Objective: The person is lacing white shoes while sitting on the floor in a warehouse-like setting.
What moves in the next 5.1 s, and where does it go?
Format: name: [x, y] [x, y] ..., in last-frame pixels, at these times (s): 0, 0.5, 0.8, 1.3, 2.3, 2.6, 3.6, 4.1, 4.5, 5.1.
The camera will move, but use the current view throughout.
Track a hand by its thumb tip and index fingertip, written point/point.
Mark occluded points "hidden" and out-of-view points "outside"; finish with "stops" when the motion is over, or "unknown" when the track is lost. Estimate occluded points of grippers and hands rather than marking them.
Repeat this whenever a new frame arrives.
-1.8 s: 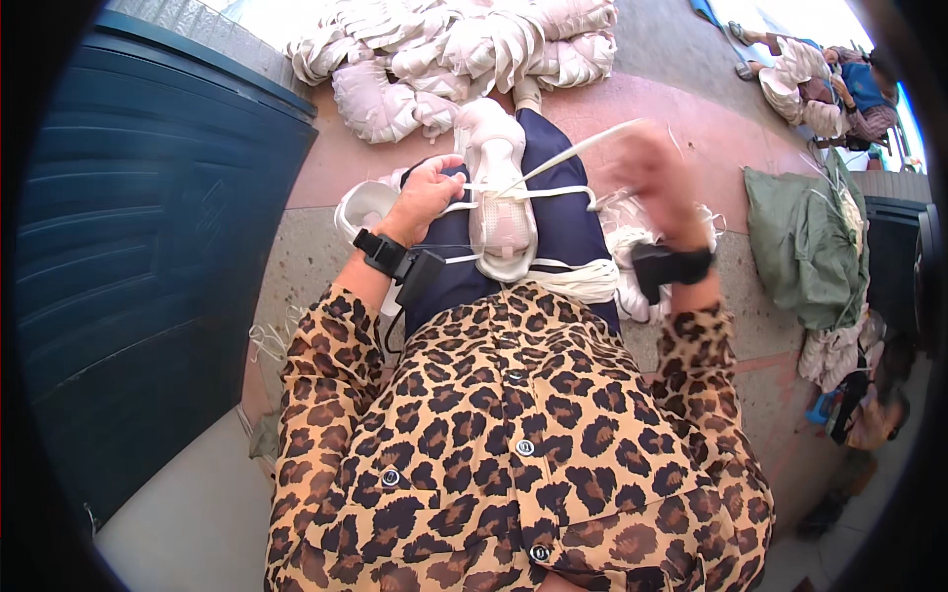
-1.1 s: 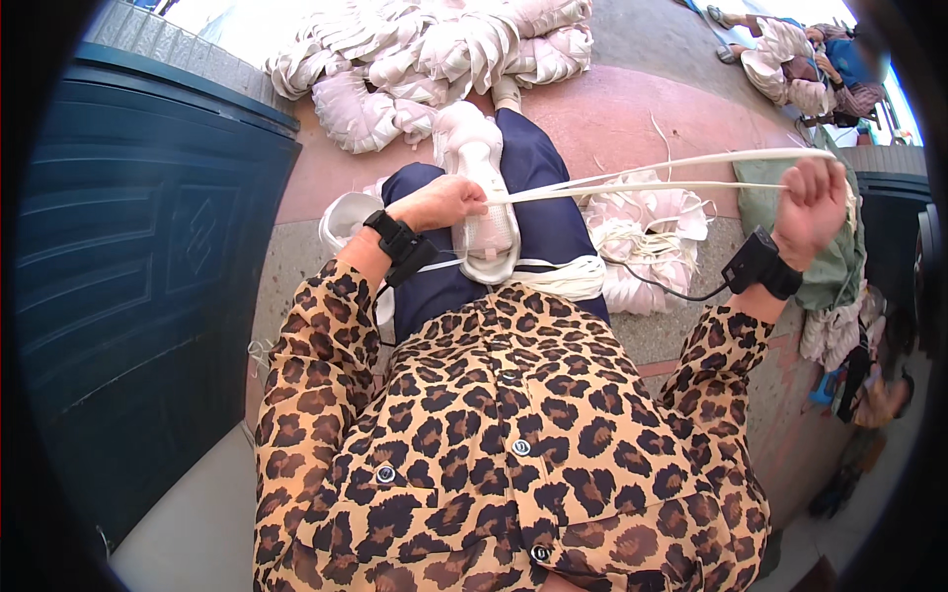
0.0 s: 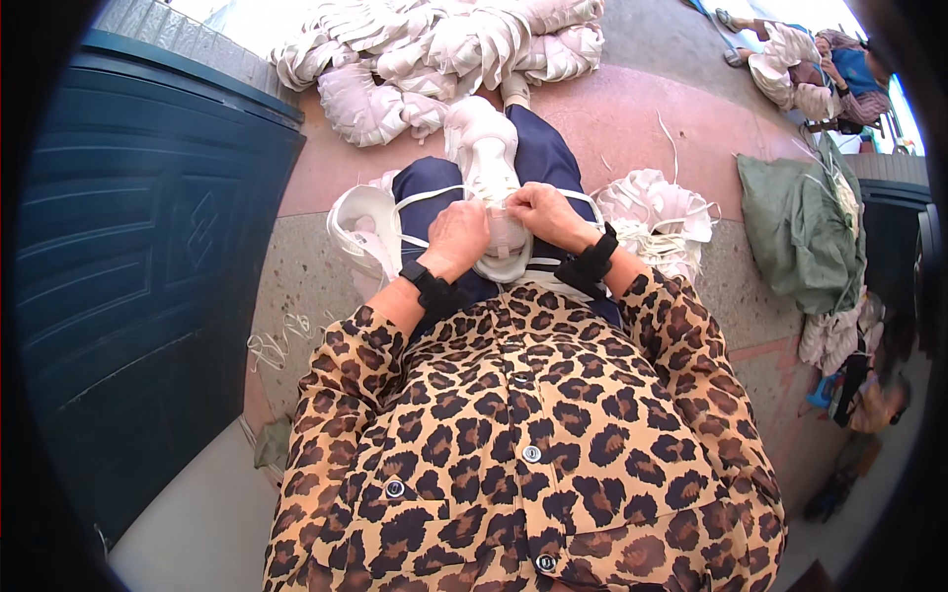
left hand: [483, 208]/[476, 214] [489, 208]/[492, 216] [489, 205]/[492, 217] [478, 203]/[473, 215] [478, 206]/[472, 207] [495, 210]/[486, 207] [476, 189]/[477, 186] [242, 218]/[251, 210] [466, 236]/[468, 240] [459, 214]/[454, 219]
right hand: [511, 208]/[511, 209] [512, 207]/[507, 200] [510, 208]/[502, 187] [510, 202]/[499, 175] [505, 187]/[505, 186] [486, 192]/[489, 187] [527, 212]/[530, 214] [732, 210]/[731, 217] [535, 232]/[535, 232] [533, 207]/[531, 203]

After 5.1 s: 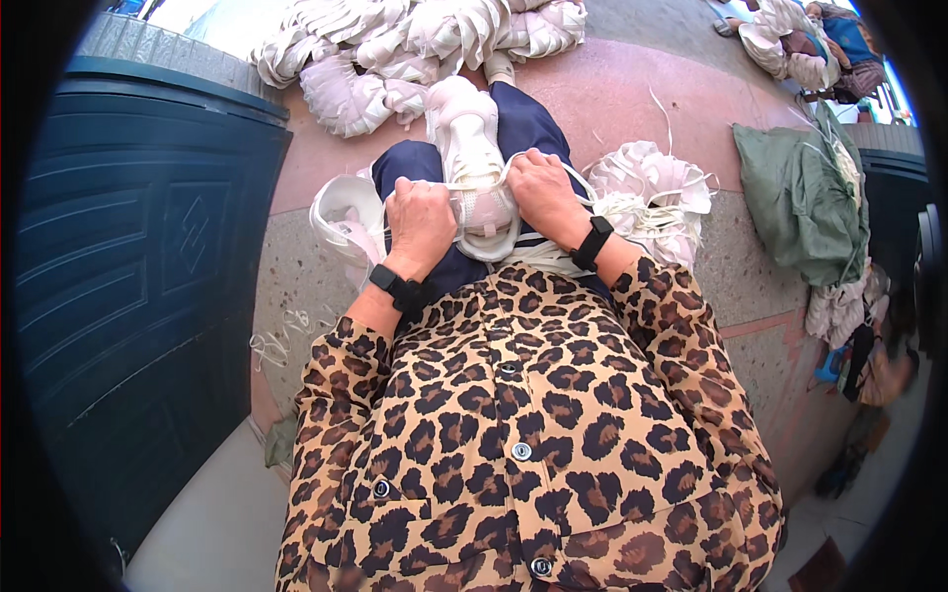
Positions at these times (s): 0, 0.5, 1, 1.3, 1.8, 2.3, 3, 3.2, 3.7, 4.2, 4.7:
flat white shoelace: [480, 184] [480, 181] [479, 182] [482, 184] [520, 159] [521, 164] [488, 182] [489, 180] [486, 170] [492, 129] [480, 183]
left hand: [444, 198]/[440, 203] [446, 204]/[440, 203] [462, 202]/[445, 195] [462, 208]/[453, 201] [516, 163]/[510, 133] [515, 152]/[507, 134] [444, 184]/[438, 146] [446, 179]/[437, 149] [443, 174]/[441, 157] [483, 156]/[492, 159] [393, 172]/[400, 177]
right hand: [521, 187]/[519, 182] [524, 187]/[525, 186] [508, 194]/[521, 182] [531, 190]/[532, 187] [514, 196]/[514, 187] [542, 138]/[546, 130] [478, 204]/[478, 206] [470, 201]/[473, 196] [623, 80]/[616, 105] [572, 8]/[543, 15] [533, 197]/[535, 201]

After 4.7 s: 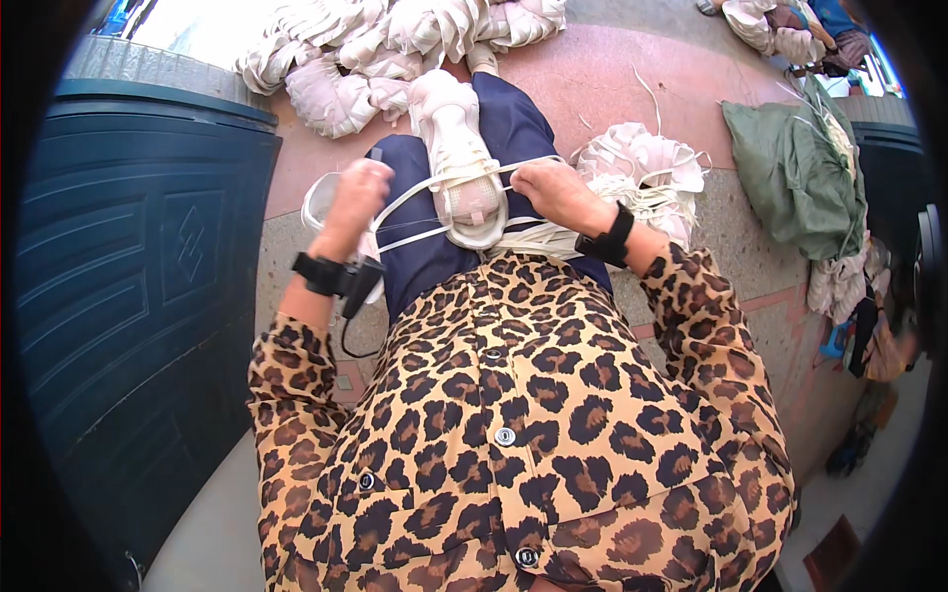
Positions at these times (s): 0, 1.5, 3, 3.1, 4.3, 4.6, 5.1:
white and pink shoe upper: [461, 160] [456, 159] [463, 152] [462, 151] [459, 140] stops
white and pink shoe upper: [323, 203] [323, 203] [339, 215] [340, 216] [299, 233] [313, 221] [450, 182]
left hand: [379, 168]/[386, 173] [447, 206]/[440, 199] [392, 263]/[376, 260] [386, 260]/[377, 259] [299, 215]/[315, 218] [364, 240]/[367, 231] [360, 197]/[356, 178]
right hand: [518, 183]/[520, 187] [500, 188]/[498, 179] [484, 179]/[486, 164] [466, 181]/[469, 168] [400, 229]/[393, 225] [404, 233]/[398, 229] [539, 121]/[501, 117]

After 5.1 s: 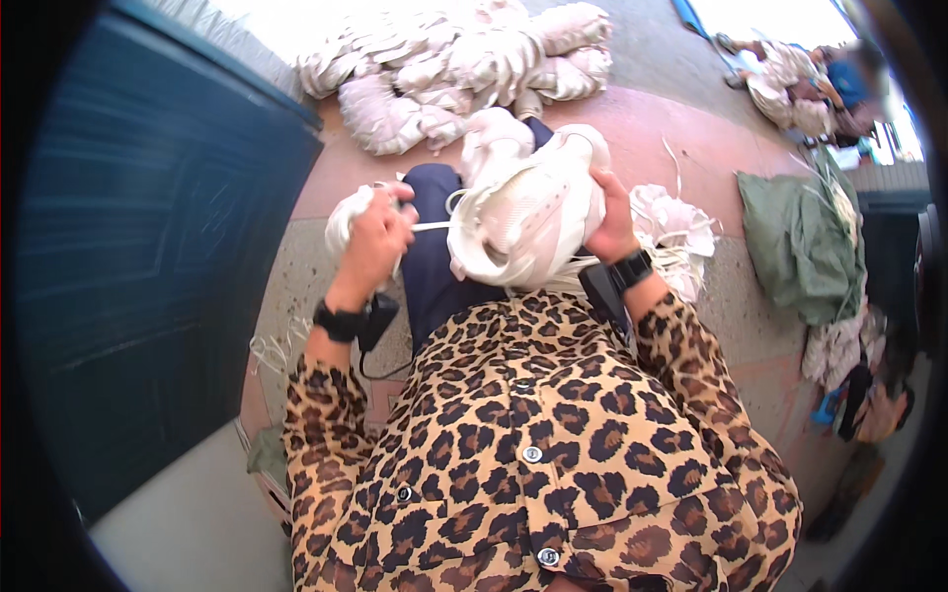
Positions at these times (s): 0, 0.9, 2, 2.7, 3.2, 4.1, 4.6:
white and pink shoe upper: [530, 210] [509, 203] [509, 189] [507, 190] [502, 190] [515, 186] [515, 186]
flat white shoelace: hidden hidden hidden hidden hidden [556, 255] [583, 180]
left hand: [405, 217]/[404, 198] [492, 291]/[501, 264] [501, 242]/[507, 225] [488, 229]/[476, 221] [489, 235]/[479, 223] [551, 253]/[545, 255] [495, 206]/[496, 223]
right hand: [585, 173]/[550, 164] [548, 226]/[516, 250] [533, 228]/[545, 210] [525, 227]/[535, 211] [525, 233]/[532, 217] [569, 244]/[570, 240] [680, 167]/[685, 169]

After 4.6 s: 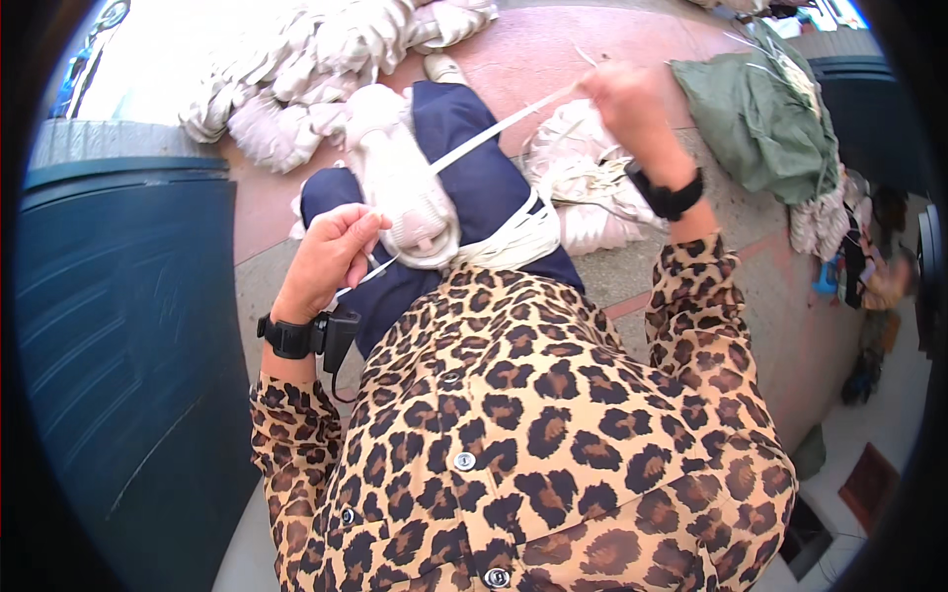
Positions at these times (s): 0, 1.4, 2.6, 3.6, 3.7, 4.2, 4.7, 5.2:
white and pink shoe upper: [398, 178] [406, 180] [411, 180] stops
flat white shoelace: [467, 148] [405, 165] [395, 162] [375, 176] [370, 179] [402, 172] stops
left hand: [378, 217]/[389, 231] [398, 173]/[390, 175] [393, 179]/[385, 176] [141, 366]/[141, 363] [143, 315]/[141, 307] [373, 189]/[373, 191] [368, 188]/[368, 189] [371, 181]/[368, 187]
right hand: [584, 91]/[591, 90] [427, 161]/[426, 160] [409, 164]/[394, 155] [800, 96]/[802, 93] [814, 90]/[816, 80] [465, 163]/[461, 165] [435, 158]/[438, 157] [439, 138]/[440, 139]

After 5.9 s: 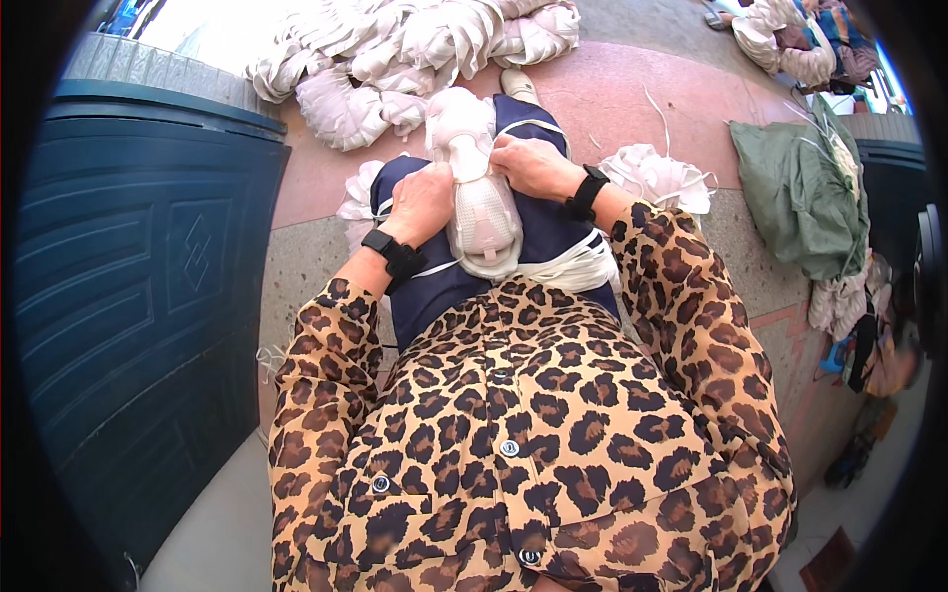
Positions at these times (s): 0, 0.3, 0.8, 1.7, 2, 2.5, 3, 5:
flat white shoelace: [477, 176] [475, 177] [476, 177] [484, 176] [482, 176] [503, 138] [507, 152] [552, 107]
left hand: [446, 181]/[439, 183] [448, 180]/[441, 184] [450, 201]/[440, 194] [448, 198]/[451, 191] [450, 198]/[455, 190] [490, 190]/[478, 184] [461, 200]/[444, 183] [456, 168]/[456, 168]
right hand: [502, 170]/[501, 169] [498, 175]/[496, 171] [493, 192]/[507, 178] [507, 188]/[505, 181] [506, 194]/[503, 188] [504, 185]/[500, 180] [470, 259]/[462, 251] [757, 20]/outside

